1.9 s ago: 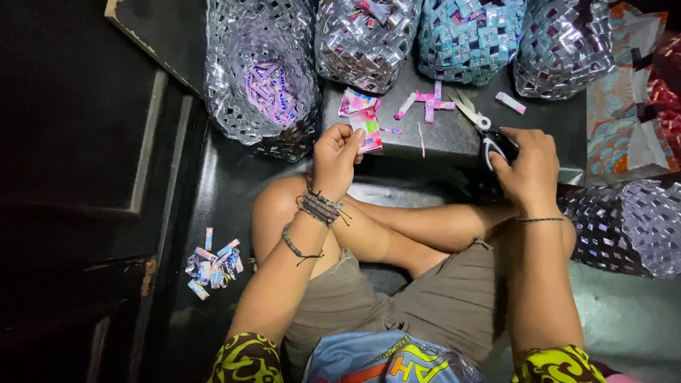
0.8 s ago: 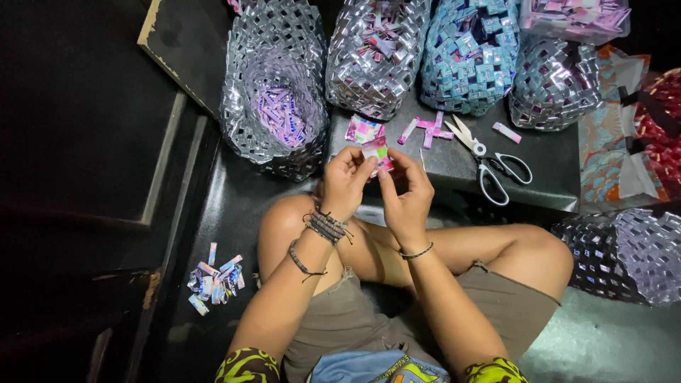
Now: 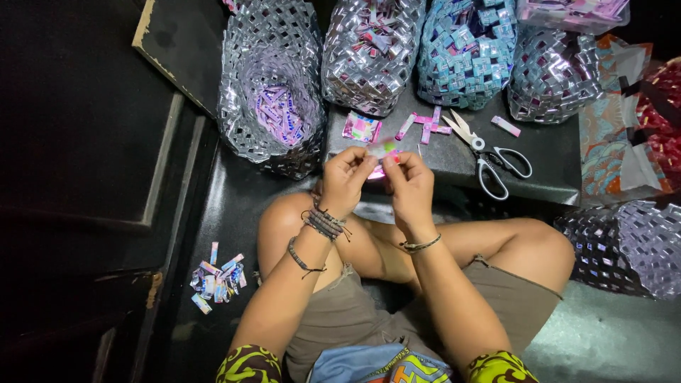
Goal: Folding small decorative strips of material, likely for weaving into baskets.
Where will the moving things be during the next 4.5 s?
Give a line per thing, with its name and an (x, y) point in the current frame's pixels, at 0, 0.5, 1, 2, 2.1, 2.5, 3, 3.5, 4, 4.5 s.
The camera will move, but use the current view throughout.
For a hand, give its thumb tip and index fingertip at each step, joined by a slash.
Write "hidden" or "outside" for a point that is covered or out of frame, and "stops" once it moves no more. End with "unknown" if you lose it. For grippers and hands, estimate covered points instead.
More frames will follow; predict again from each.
pink and green wrapper piece: (377, 170) (362, 161) (365, 162) (373, 164) (374, 173) (375, 172) (371, 170) (385, 168) (385, 165) (401, 162)
pink and green wrapper piece: (383, 150) (425, 144) (419, 142) stops
left hand: (376, 157)/(373, 162) (352, 144)/(356, 171) (355, 146)/(363, 167) (384, 166)/(383, 164) (383, 165)/(379, 176) (366, 152)/(365, 183) (368, 152)/(359, 184) (383, 165)/(378, 181) (385, 164)/(379, 178) (379, 159)/(387, 165)
right hand: (389, 158)/(388, 164) (429, 152)/(437, 158) (429, 146)/(443, 140) (380, 175)/(383, 202) (383, 175)/(388, 203) (381, 172)/(383, 195) (376, 177)/(375, 188) (401, 163)/(391, 186) (390, 174)/(395, 169) (398, 169)/(397, 174)

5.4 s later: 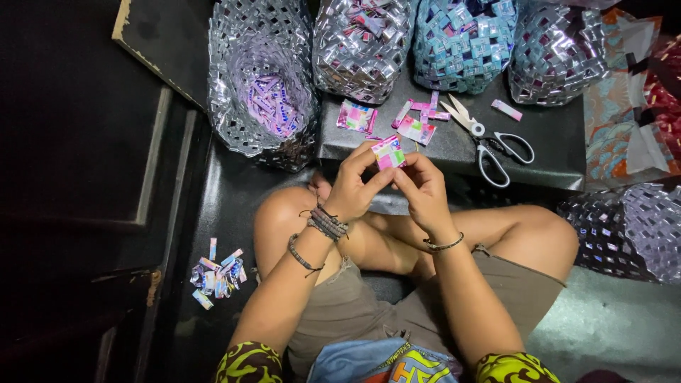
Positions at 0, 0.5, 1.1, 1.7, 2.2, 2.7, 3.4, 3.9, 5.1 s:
pink and green wrapper piece: (388, 153) (401, 170) (397, 163) (394, 176) (394, 173) (391, 163) (394, 164) (397, 165) (401, 164)
left hand: (391, 170)/(394, 173) (392, 172)/(393, 162) (389, 167)/(387, 163) (381, 169)/(384, 164) (383, 166)/(390, 159) (385, 161)/(386, 161) stops
right hand: (383, 172)/(388, 181) (395, 176)/(406, 183) (393, 170)/(391, 166) (410, 171)/(396, 162) (409, 176)/(398, 175) (403, 166)/(397, 150) (415, 148)/(400, 172) (398, 160)/(394, 166) (397, 159)/(395, 163)

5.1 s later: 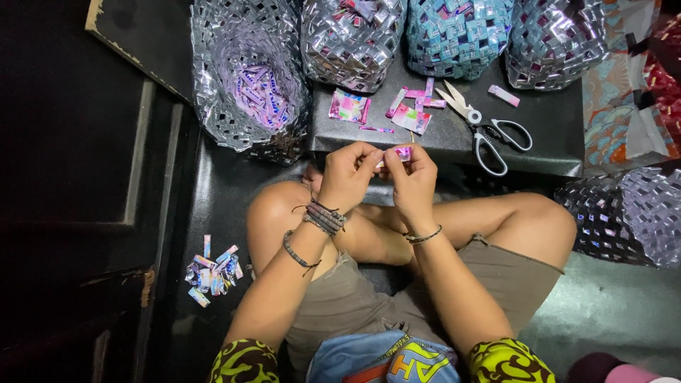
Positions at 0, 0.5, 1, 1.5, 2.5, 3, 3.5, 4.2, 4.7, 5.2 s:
pink and green wrapper piece: (395, 156) (397, 155) (394, 151) (389, 151) (385, 151) (384, 151) (381, 151) (370, 144) (370, 144) (377, 152)
left hand: (378, 152)/(381, 158) (381, 153)/(382, 157) (377, 142)/(383, 153) (375, 143)/(379, 154) (370, 142)/(381, 160) (372, 143)/(382, 156) (369, 140)/(375, 155) (368, 144)/(373, 158) (368, 144)/(373, 157) (375, 148)/(380, 158)
right hand: (390, 151)/(389, 155) (389, 148)/(389, 154) (396, 143)/(391, 150) (396, 144)/(387, 151) (392, 141)/(384, 150) (402, 144)/(386, 148) (392, 151)/(389, 133) (388, 148)/(384, 137) (390, 149)/(381, 137) (386, 149)/(388, 148)

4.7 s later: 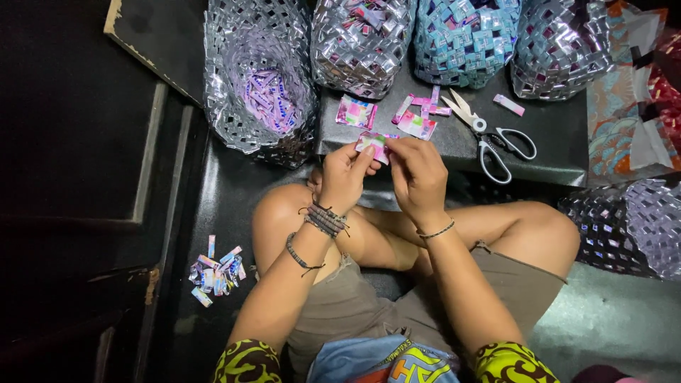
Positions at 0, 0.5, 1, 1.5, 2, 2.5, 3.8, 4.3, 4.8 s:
pink and green wrapper piece: (375, 147) (381, 155) (388, 149) (389, 145) (367, 166) (404, 180) (410, 234) (407, 219) (403, 196)
left hand: (372, 147)/(377, 160) (379, 151)/(384, 161) (378, 148)/(382, 167) (366, 146)/(376, 143) (374, 153)/(372, 137) (397, 167)/(404, 165) (404, 237)/(399, 230) (401, 220)/(395, 225) (399, 195)/(401, 193)
right hand: (394, 152)/(386, 140) (390, 152)/(392, 151) (382, 158)/(388, 162) (394, 151)/(390, 164) (379, 170)/(382, 186) (408, 174)/(420, 152) (407, 240)/(420, 235) (416, 222)/(419, 227) (410, 198)/(420, 187)

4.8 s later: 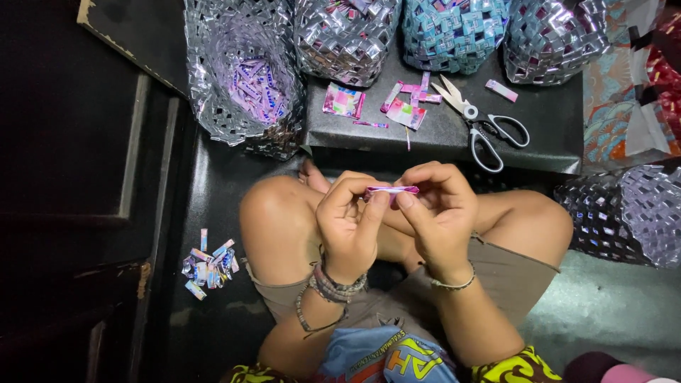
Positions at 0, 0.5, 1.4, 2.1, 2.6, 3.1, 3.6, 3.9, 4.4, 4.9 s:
pink and green wrapper piece: (393, 191) (391, 193) (387, 194) (392, 188) (397, 200) (398, 207) (391, 198) (396, 204) (396, 209) (393, 197)
left hand: (387, 192)/(390, 188) (380, 189)/(387, 188) (386, 190)/(385, 189) (395, 192)/(393, 181) (398, 204)/(400, 192) (384, 210)/(388, 203) (391, 205)/(392, 194) (383, 208)/(389, 199) (382, 210)/(383, 207) (375, 198)/(390, 187)
right hand: (400, 193)/(410, 182) (400, 187)/(399, 190) (392, 191)/(396, 189) (401, 189)/(414, 165) (406, 199)/(405, 189) (415, 206)/(410, 204) (393, 204)/(395, 192) (401, 206)/(400, 200) (416, 210)/(412, 210) (417, 199)/(411, 204)

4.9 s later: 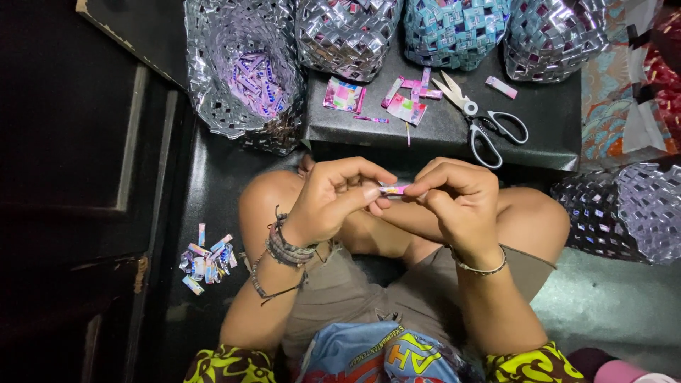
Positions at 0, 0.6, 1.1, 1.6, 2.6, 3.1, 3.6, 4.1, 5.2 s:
pink and green wrapper piece: (394, 190) (399, 183) (401, 175) (393, 175) (407, 191) (410, 185) (399, 173) (396, 176) (411, 186)
left hand: (376, 191)/(391, 181) (389, 185)/(396, 188) (389, 178)/(393, 170) (384, 176)/(385, 168) (399, 187)/(402, 180) (398, 188)/(403, 190) (387, 179)/(389, 174) (387, 180)/(391, 170) (398, 185)/(403, 192)
right hand: (417, 193)/(411, 198) (417, 185)/(407, 192) (416, 172)/(412, 165) (392, 179)/(394, 169) (425, 191)/(416, 199) (426, 184)/(418, 195) (406, 176)/(400, 168) (399, 182)/(397, 172) (425, 190)/(416, 200)

